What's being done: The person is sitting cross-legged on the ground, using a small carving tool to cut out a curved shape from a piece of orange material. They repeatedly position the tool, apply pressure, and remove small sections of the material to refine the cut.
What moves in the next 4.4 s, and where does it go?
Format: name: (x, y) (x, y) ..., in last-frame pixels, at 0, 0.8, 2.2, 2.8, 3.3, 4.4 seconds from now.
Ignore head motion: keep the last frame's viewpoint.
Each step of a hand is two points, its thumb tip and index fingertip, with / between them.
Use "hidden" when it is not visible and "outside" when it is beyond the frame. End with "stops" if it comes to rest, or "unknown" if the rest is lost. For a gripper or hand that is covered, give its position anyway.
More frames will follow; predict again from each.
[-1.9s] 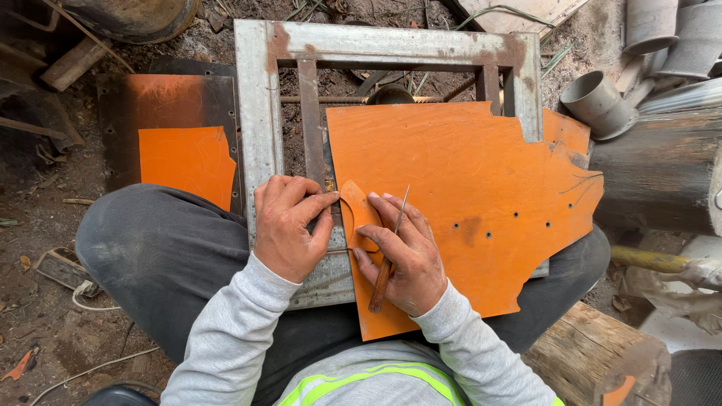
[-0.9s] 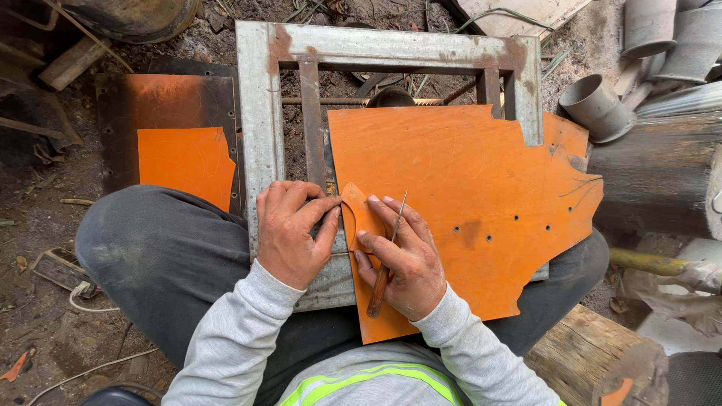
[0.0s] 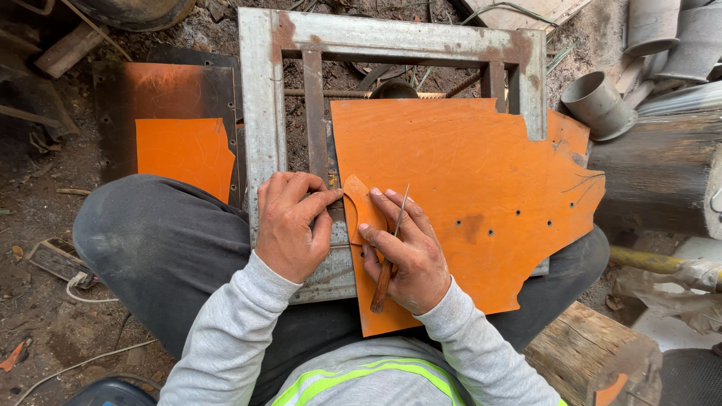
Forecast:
wooden-handled awl: (390, 251) (409, 231) (411, 198) (428, 272) (415, 305) (402, 294)
left hand: (322, 212)/(338, 193) (362, 239)/(363, 209) (358, 238)/(361, 221) (359, 240)/(362, 220) (357, 241)/(361, 218) (360, 236)/(359, 211)
right hand: (369, 250)/(363, 227) (380, 243)/(379, 213) (387, 185)/(381, 185) (408, 246)/(402, 242) (399, 275)/(395, 273) (377, 270)/(371, 262)

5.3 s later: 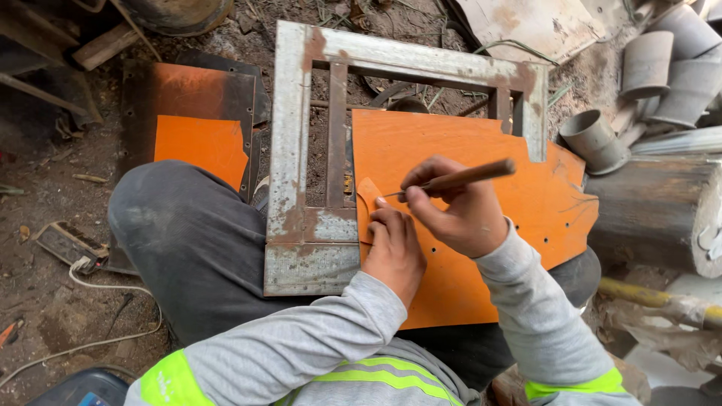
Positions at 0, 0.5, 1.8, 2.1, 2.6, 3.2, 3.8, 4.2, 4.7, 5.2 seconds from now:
wooden-handled awl: (451, 180) (380, 186) (409, 250) (403, 250) (402, 250) (447, 171) (381, 168) (381, 166) (401, 196) (384, 185)
small curved orange template: (370, 210) (366, 209) (373, 207) (374, 207) (371, 204) (368, 203) (367, 193) (365, 192) (369, 199) (367, 199)
left hand: (401, 247)/(390, 213) (407, 255)/(404, 245) (355, 241)/(373, 216) (356, 238)/(374, 216) (365, 244)/(378, 211) (403, 247)/(393, 226) (399, 263)/(394, 241) (402, 266)/(396, 244) (399, 251)/(392, 213) (397, 253)/(393, 224)
right hand: (411, 193)/(409, 188) (364, 216)/(368, 213) (386, 247)/(393, 226) (382, 249)/(387, 234) (385, 249)/(387, 228) (414, 165)/(403, 160) (359, 192)/(363, 174) (354, 191)/(358, 168) (383, 203)/(385, 202) (368, 195)/(372, 196)

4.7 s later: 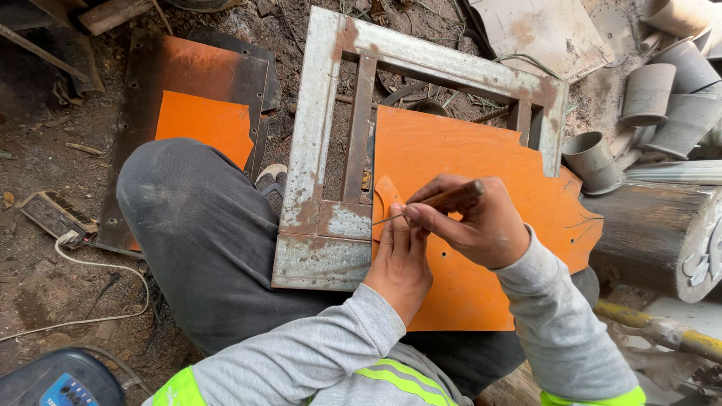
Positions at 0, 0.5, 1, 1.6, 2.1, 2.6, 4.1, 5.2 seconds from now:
wooden-handled awl: (432, 204) (414, 192) (409, 180) (435, 220) (424, 227) (426, 226) (420, 224) (427, 197)
left hand: (414, 257)/(411, 219) (411, 259)/(409, 230) (414, 258)/(409, 228) (400, 255)/(404, 227) (363, 192)/(370, 182) (366, 202)/(376, 187) (387, 252)/(399, 219) (413, 251)/(408, 215)
right hand: (414, 210)/(413, 208) (397, 200)/(400, 201) (387, 187)/(394, 183) (417, 226)/(420, 211) (399, 251)/(410, 228) (402, 249)/(413, 225) (404, 252)/(402, 216) (402, 195)/(405, 193)

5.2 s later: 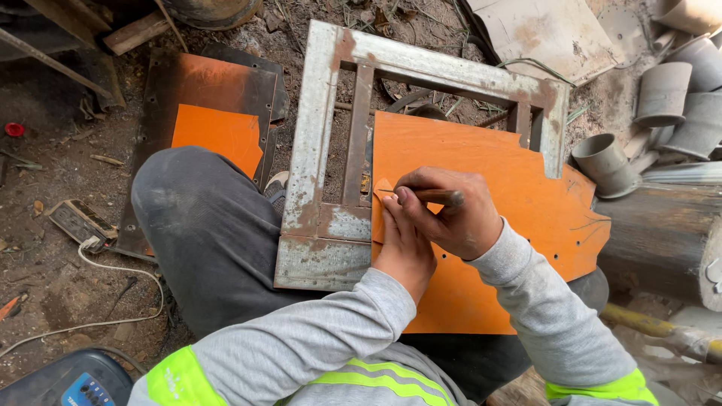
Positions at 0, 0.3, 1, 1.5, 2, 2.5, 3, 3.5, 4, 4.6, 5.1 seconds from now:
wooden-handled awl: (422, 195) (410, 206) (402, 228) (405, 222) (405, 195) (394, 186) (454, 154) (416, 132) (397, 137) (396, 133) (411, 131)
left hand: (415, 250)/(409, 216) (424, 251)/(425, 221) (436, 251)/(441, 226) (435, 237)/(438, 209) (426, 252)/(424, 231) (424, 252)/(420, 227) (417, 233)/(402, 202) (416, 239)/(405, 220) (415, 243)/(406, 218) (414, 240)/(406, 217) (412, 235)/(403, 215)
right hand: (398, 193)/(402, 191) (388, 207)/(390, 204) (386, 227)/(384, 217) (386, 221)/(391, 220) (383, 208)/(389, 214) (380, 200)/(388, 200) (426, 158)/(413, 159) (393, 146)/(393, 158) (378, 155)/(382, 164) (377, 151)/(381, 160) (389, 146)/(392, 156)

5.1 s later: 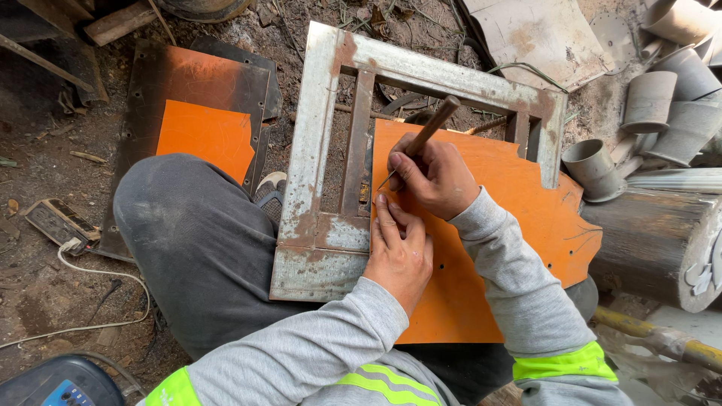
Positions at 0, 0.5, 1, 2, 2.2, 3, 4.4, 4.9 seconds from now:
wooden-handled awl: (416, 143) (428, 154) (464, 203) (458, 220) (459, 225) (449, 322) (502, 308) (599, 259)
small curved orange template: (385, 203) (384, 203) (395, 215) (411, 230) (410, 230) (405, 231) (320, 175) (297, 185)
large orange sheet with holes: (474, 228) (474, 228) (474, 228) (474, 228) (474, 228) (474, 228) (474, 228) (460, 237)
left hand: (413, 248)/(405, 227) (412, 248)/(405, 223) (397, 253)/(403, 230) (400, 257)/(405, 241) (398, 257)/(404, 241) (392, 258)/(400, 243) (311, 179)/(305, 168) (326, 183)/(321, 175)
right hand: (394, 158)/(397, 168) (407, 159)/(406, 170) (433, 194)/(424, 191) (434, 208)/(425, 205) (435, 215)/(426, 213) (436, 299)/(429, 295) (489, 279)/(482, 268) (581, 240)/(592, 235)

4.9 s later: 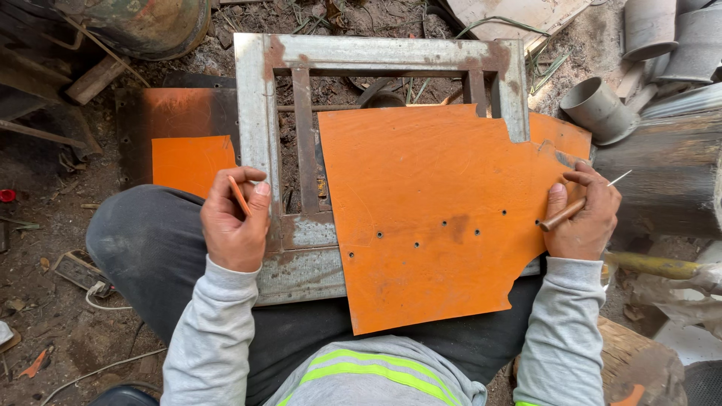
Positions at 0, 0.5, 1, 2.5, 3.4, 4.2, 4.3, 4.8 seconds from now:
wooden-handled awl: (581, 204) (582, 212) (572, 234) (416, 247) (420, 195) (487, 201) (484, 195) (415, 208)
small curved orange template: (239, 196) (288, 211) (348, 201) (381, 209) (392, 183) (454, 184) (450, 181) (382, 198)
large orange sheet with holes: (441, 211) (436, 211) (427, 215) (426, 205) stops
left hand: (268, 188)/(262, 181) (285, 207)/(293, 186) (323, 200)/(355, 186) (311, 182)/(312, 154) (305, 168)/(310, 150) (291, 164)/(249, 109) (371, 236)/(371, 176) (294, 166)/(288, 137)
right hand: (559, 188)/(569, 180) (560, 200)/(568, 196) (553, 216)/(559, 215) (383, 249)/(392, 219) (404, 193)/(406, 165) (458, 184)/(461, 174) (454, 181)/(459, 173) (388, 200)/(401, 177)

